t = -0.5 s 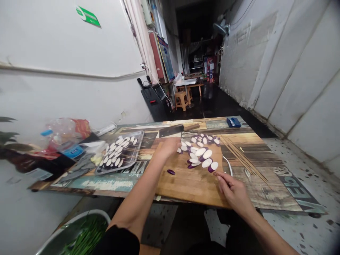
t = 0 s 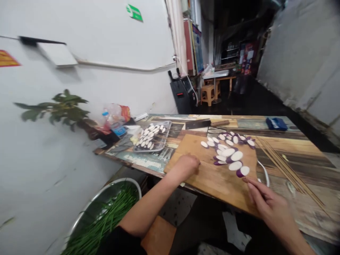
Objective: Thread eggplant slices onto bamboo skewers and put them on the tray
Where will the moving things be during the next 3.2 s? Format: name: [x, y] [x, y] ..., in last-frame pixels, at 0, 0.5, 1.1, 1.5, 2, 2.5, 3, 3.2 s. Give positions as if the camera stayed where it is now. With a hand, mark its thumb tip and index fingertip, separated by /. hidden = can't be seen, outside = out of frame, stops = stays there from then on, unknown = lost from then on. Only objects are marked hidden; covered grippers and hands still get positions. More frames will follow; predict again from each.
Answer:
bamboo skewer loaded with eggplant slices: [235, 161] [215, 167] [208, 171] stops
left hand: [196, 165]/[196, 166] [192, 154]/[192, 153] [192, 152]/[192, 153] [193, 152]/[193, 152] [193, 151]/[194, 151] [193, 151]/[194, 150] [195, 151]/[194, 152] [196, 152]/[195, 154]
right hand: [249, 188]/[244, 181] [231, 194]/[227, 186] [225, 192]/[217, 184] stops

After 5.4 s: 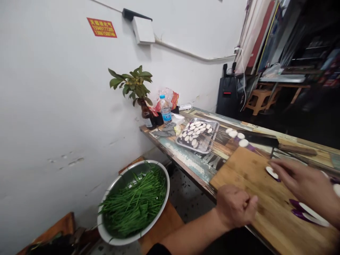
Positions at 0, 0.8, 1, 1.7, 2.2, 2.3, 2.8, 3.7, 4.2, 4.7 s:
thin bamboo skewer: hidden hidden hidden outside outside outside [281, 202] [299, 208] [295, 205] [296, 206]
oval eggplant slice: hidden hidden hidden hidden [309, 202] [294, 183] [257, 161] [257, 162] [261, 165] [263, 165]
left hand: [254, 200]/[249, 208] [248, 196]/[244, 204] [251, 197]/[244, 201] [313, 221]/[310, 212] [313, 204]/[306, 195] [297, 188]/[291, 180] [254, 164]/[259, 163] [252, 164]/[256, 163] [257, 166]/[258, 166] [258, 166]/[258, 166]
right hand: [260, 158]/[258, 156] outside/[339, 165] outside outside outside outside [293, 225]/[278, 203] [309, 220]/[287, 203] [305, 217]/[285, 206] [304, 216]/[284, 203]

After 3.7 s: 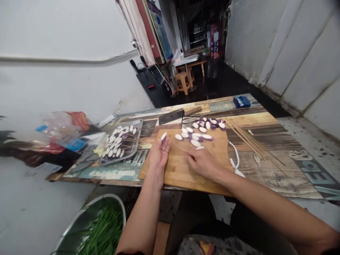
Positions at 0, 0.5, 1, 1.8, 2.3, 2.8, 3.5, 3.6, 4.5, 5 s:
thin bamboo skewer: [185, 152] [184, 151] [185, 151] [185, 151] [186, 152] [187, 146] [192, 139] [191, 139] [187, 145] [187, 145]
oval eggplant slice: [164, 137] [166, 136] [167, 136] [168, 137] [171, 137] [184, 141] [194, 135] [191, 137] [187, 144] [187, 144]
oval eggplant slice: hidden hidden hidden hidden hidden hidden [179, 135] [175, 133] [171, 131] [172, 132]
left hand: [162, 140]/[163, 137] [164, 139]/[165, 139] [164, 139]/[164, 139] [166, 139]/[166, 139] [168, 139]/[168, 140] [183, 144]/[183, 143] [180, 137]/[176, 135] [177, 134]/[174, 131] [170, 132]/[170, 131] [171, 133]/[171, 132]
right hand: [189, 155]/[181, 153] [188, 155]/[182, 155] [188, 154]/[181, 154] [188, 154]/[182, 156] [188, 155]/[181, 154] [189, 148]/[188, 152] [196, 140]/[193, 144] [193, 142]/[191, 146] [190, 149]/[188, 153] [190, 149]/[187, 153]

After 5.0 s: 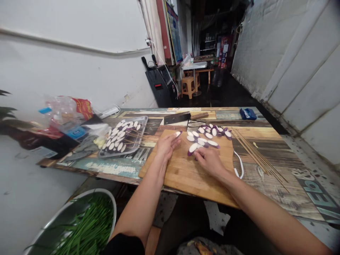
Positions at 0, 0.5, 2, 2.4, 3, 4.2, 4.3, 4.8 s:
thin bamboo skewer: [193, 149] [193, 150] [208, 138] [210, 138] [194, 147] stops
oval eggplant slice: [193, 148] [193, 149] [208, 136] [210, 135] [194, 145] stops
oval eggplant slice: [178, 134] [178, 134] [200, 132] [204, 131] [188, 144] [189, 143] [189, 143] [188, 145]
oval eggplant slice: hidden hidden hidden [192, 135] [180, 131] [176, 132] stops
left hand: [177, 135]/[177, 134] [177, 135]/[177, 134] [187, 136]/[187, 131] [193, 141]/[190, 138] [179, 132]/[178, 129] [177, 132]/[176, 128] [178, 132]/[177, 126] [176, 133]/[173, 125]
right hand: [196, 153]/[192, 157] [196, 153]/[193, 158] [207, 140]/[205, 147] [209, 140]/[206, 146] [197, 151]/[194, 155] [198, 150]/[194, 154] [198, 150]/[194, 154] [197, 151]/[195, 156]

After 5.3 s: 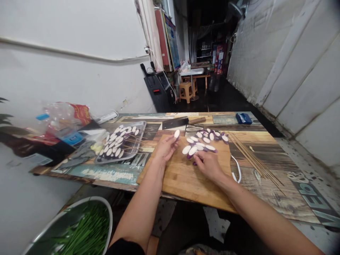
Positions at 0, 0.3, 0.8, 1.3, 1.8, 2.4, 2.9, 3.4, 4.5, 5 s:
thin bamboo skewer: [192, 152] [191, 152] [192, 152] [192, 154] [193, 153] [215, 138] [199, 146] [193, 152] [193, 151] [195, 151]
oval eggplant slice: [192, 150] [192, 151] [192, 151] [192, 152] [193, 150] [216, 135] [199, 144] [193, 150] [194, 149] [196, 149]
oval eggplant slice: [186, 149] [186, 150] [186, 150] [186, 150] [187, 149] [211, 130] [193, 142] [187, 149] [188, 148] [190, 147]
oval eggplant slice: [177, 134] [179, 134] [177, 134] [179, 134] [182, 137] [213, 125] [193, 134] [186, 142] [187, 141] [190, 140]
left hand: [177, 138]/[176, 135] [177, 138]/[179, 136] [176, 138]/[177, 136] [177, 138]/[177, 137] [182, 140]/[182, 141] [187, 143]/[190, 137] [185, 140]/[185, 137] [178, 135]/[177, 134] [182, 136]/[181, 136] [187, 138]/[186, 137]
right hand: [195, 156]/[191, 160] [195, 156]/[191, 159] [195, 156]/[191, 161] [194, 157]/[192, 162] [196, 156]/[193, 161] [213, 140]/[210, 146] [202, 149]/[200, 155] [196, 155]/[194, 161] stops

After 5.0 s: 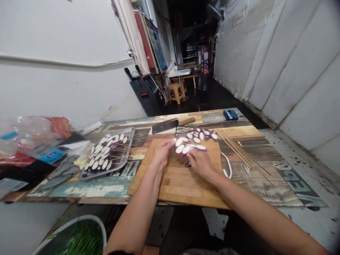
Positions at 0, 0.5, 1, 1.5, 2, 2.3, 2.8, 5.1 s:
thin bamboo skewer: [186, 152] [186, 145] [183, 141] [182, 147] [182, 147] [182, 148] [192, 137] [187, 144]
oval eggplant slice: [186, 149] [186, 144] [183, 139] [183, 145] [183, 146] [183, 147] [193, 136] [188, 143]
oval eggplant slice: [180, 149] [180, 142] [177, 138] [176, 140] [177, 145] [176, 145] [186, 133] [181, 141]
oval eggplant slice: [179, 142] [180, 135] [176, 131] [174, 133] [174, 134] [175, 138] [187, 125] [181, 133]
oval eggplant slice: [174, 141] [173, 134] [170, 131] [167, 133] [167, 134] [167, 134] [180, 124] [174, 133]
left hand: [176, 140]/[175, 139] [181, 141]/[182, 140] [181, 141]/[181, 139] [177, 137]/[179, 137] [174, 134]/[176, 133] [166, 131]/[173, 133] [167, 132]/[171, 131] [168, 131]/[167, 130]
right hand: [188, 154]/[187, 160] [187, 151]/[186, 153] [187, 151]/[186, 157] [187, 152]/[187, 160] [186, 153]/[185, 159] [186, 153]/[185, 160] [196, 143]/[191, 148] [191, 148]/[188, 153]

